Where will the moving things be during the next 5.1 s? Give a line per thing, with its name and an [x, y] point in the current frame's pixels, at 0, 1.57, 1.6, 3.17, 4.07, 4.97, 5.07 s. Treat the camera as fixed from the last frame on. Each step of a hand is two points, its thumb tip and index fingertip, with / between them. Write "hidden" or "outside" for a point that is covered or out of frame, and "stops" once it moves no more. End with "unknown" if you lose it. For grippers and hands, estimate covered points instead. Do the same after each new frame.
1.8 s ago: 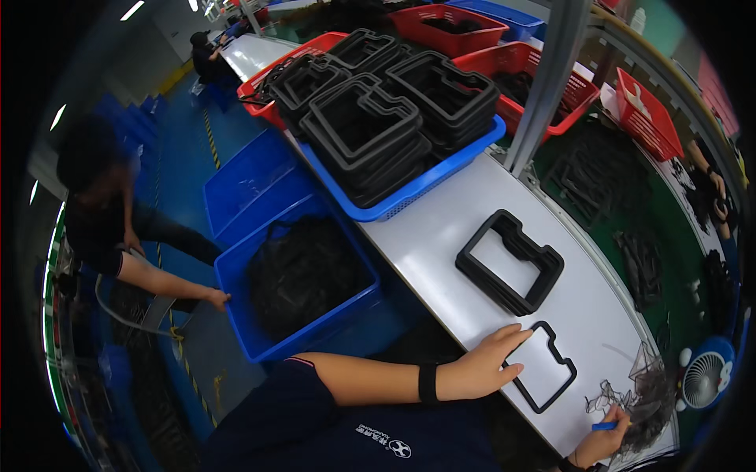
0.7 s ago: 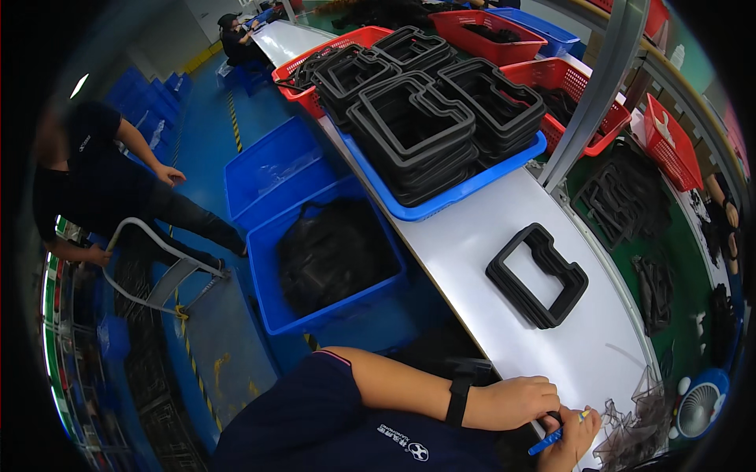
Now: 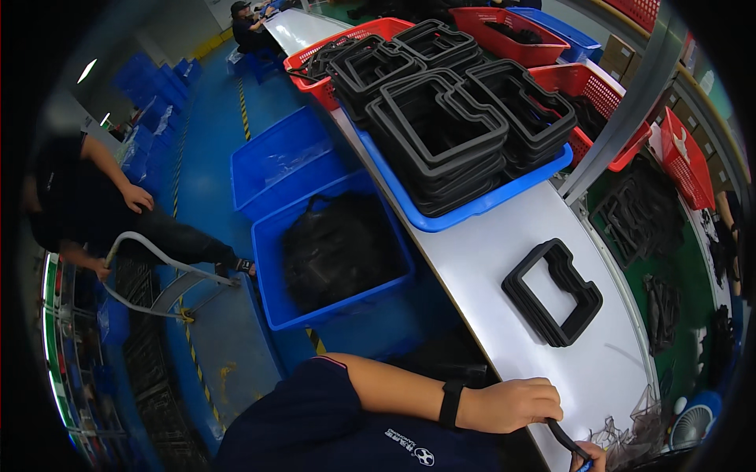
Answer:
blue trimming knife with yellow tip: [586, 465] hidden hidden [555, 419] [577, 335] [635, 365] [598, 413]
black notched rubber gasket: [565, 439] [531, 384] [530, 382] [524, 371] [559, 290] stops
black notched rubber gasket: hidden hidden hidden hidden hidden [655, 322] [619, 360]
left hand: [540, 422]/[552, 416] [509, 380]/[521, 372] [506, 378]/[519, 370] [489, 335]/[501, 325] [522, 259]/[532, 234] [530, 383]/[541, 377] [538, 371]/[548, 362]
right hand: [576, 448]/[577, 447] [578, 416]/[586, 411] [577, 415]/[584, 409] [549, 397]/[557, 396] [570, 320]/[584, 319] [639, 356]/[648, 350] [603, 398]/[613, 392]

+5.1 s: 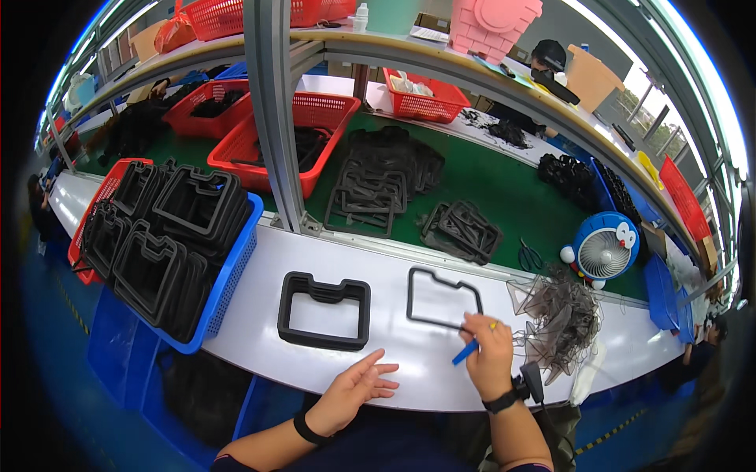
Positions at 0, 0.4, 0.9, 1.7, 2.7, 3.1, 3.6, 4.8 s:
blue trimming knife with yellow tip: [470, 348] [445, 415] [410, 427] [559, 318] [459, 409] [410, 327] [388, 246] [414, 426]
black notched rubber gasket: [445, 300] [421, 371] [420, 373] [393, 390] [385, 405] [339, 313] [324, 302] [324, 302]
black notched rubber gasket: [360, 212] [360, 212] [360, 212] [360, 212] [360, 212] [360, 212] [361, 213] [419, 369]
left hand: [374, 370]/[384, 354] [378, 382]/[385, 367] [381, 396]/[387, 373] [355, 406]/[362, 385] [338, 391]/[337, 392] [292, 336]/[288, 306] [299, 336]/[294, 314] [382, 391]/[389, 381]
right hand: [462, 334]/[465, 324] [423, 402]/[423, 373] [393, 412]/[399, 406] [556, 308]/[559, 305] [430, 410]/[425, 409] [382, 329]/[396, 286] [383, 240]/[383, 227] [397, 415]/[403, 408]

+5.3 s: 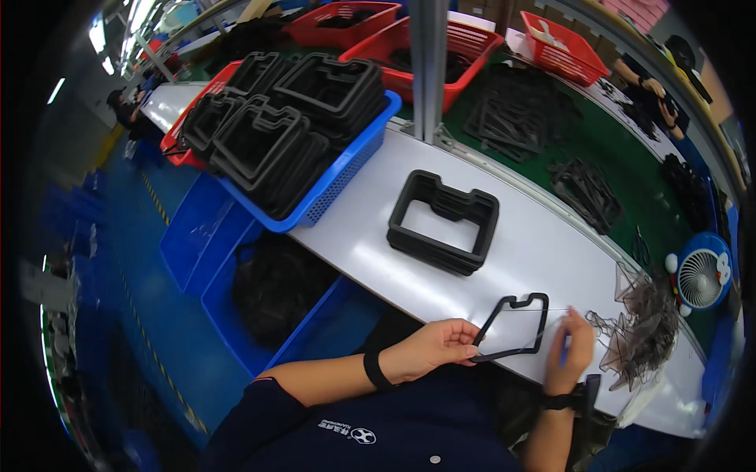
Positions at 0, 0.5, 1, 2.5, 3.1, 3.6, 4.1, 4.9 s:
blue trimming knife with yellow tip: [565, 348] [638, 346] [535, 363] [602, 401] [523, 359] [528, 361] [624, 440] [634, 426]
black notched rubber gasket: [510, 328] [487, 336] [492, 331] [485, 337] [486, 335] [485, 333] [490, 331] [491, 330]
left hand: [473, 347]/[480, 337] [452, 349]/[458, 339] [442, 344]/[448, 332] [437, 333]/[445, 323] [436, 334]/[442, 317] [471, 374]/[494, 366] [471, 371]/[492, 358] [476, 367]/[501, 366]
right hand: [570, 328]/[573, 321] [639, 332]/[643, 320] [520, 353]/[538, 350] [604, 384]/[608, 379] [524, 367]/[513, 357] [527, 358]/[524, 356] [625, 421]/[627, 426] [638, 409]/[640, 412]

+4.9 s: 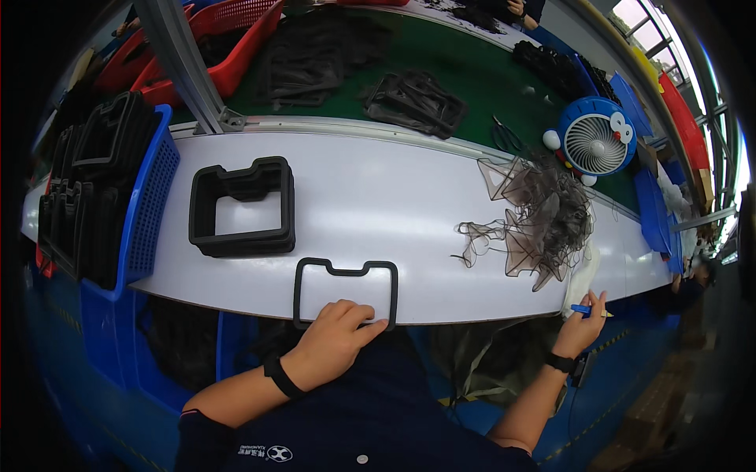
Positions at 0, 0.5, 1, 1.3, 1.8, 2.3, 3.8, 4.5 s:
blue trimming knife with yellow tip: [586, 310] [415, 304] [569, 299] [587, 324] [569, 331] [566, 323] [432, 307] [447, 305]
left hand: [361, 334]/[384, 323] [363, 339]/[385, 327] [360, 345]/[370, 335] [290, 324]/[289, 319] [279, 311]/[283, 304] [280, 310]/[284, 303] unknown
right hand: [581, 293]/[585, 295] [391, 302]/[404, 293] [563, 278]/[561, 273] [588, 311]/[588, 317] [563, 321]/[574, 311] [567, 306]/[568, 309] [408, 298]/[414, 294] [432, 291]/[438, 281]

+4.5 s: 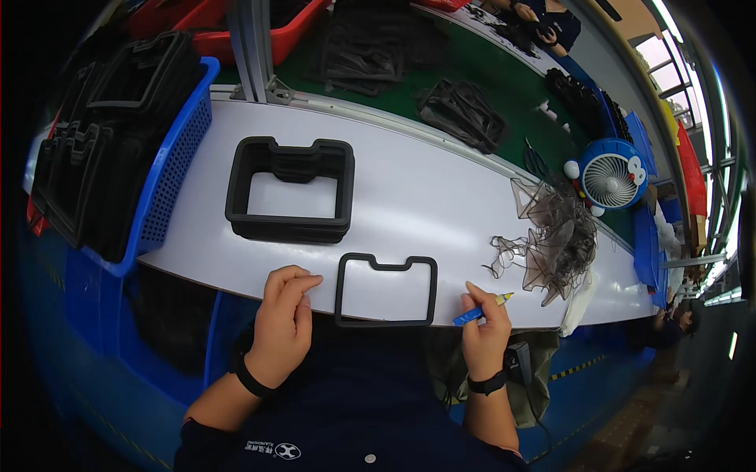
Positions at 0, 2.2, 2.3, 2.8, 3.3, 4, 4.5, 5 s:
blue trimming knife with yellow tip: [476, 313] [433, 343] [419, 361] [455, 353] [454, 327] [411, 283] [387, 178] [442, 152]
black notched rubber gasket: [385, 290] [413, 333] [392, 352] [390, 324] [381, 312] [333, 264] [295, 186] [289, 184]
right hand: [464, 299]/[469, 290] [411, 355]/[426, 345] [409, 366]/[423, 352] [424, 350]/[423, 344] [424, 334]/[417, 306] [382, 290]/[373, 250] [356, 190]/[372, 137] [422, 142]/[430, 147]

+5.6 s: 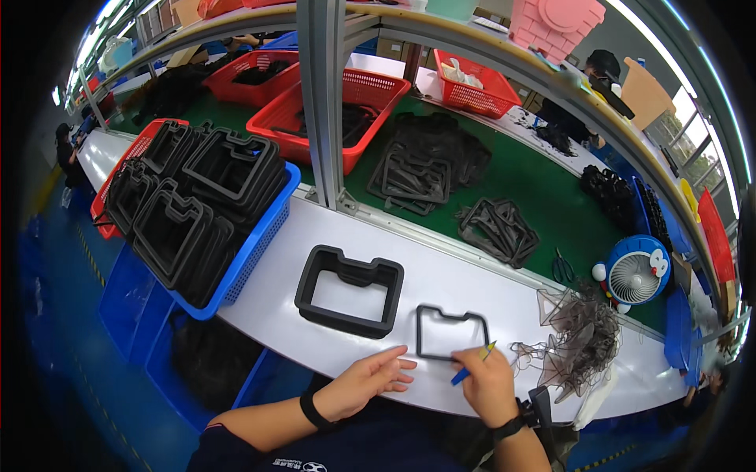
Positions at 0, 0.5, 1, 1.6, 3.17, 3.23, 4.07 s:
blue trimming knife with yellow tip: [469, 368] [437, 412] [420, 420] [574, 342] [426, 291] [443, 288] [472, 388]
black notched rubber gasket: [452, 334] [439, 356] [440, 359] [411, 385] [353, 283] stops
left hand: [396, 365]/[407, 352] [399, 373]/[408, 356] [400, 378]/[410, 362] [367, 392]/[373, 379] [307, 295]/[304, 267] [311, 302]/[306, 272] [393, 371]/[401, 354]
right hand: [463, 361]/[460, 349] [421, 396]/[427, 389] [410, 402]/[413, 394] [569, 338]/[572, 331] [398, 291]/[409, 267] [422, 282]/[431, 264] [465, 383]/[458, 375]

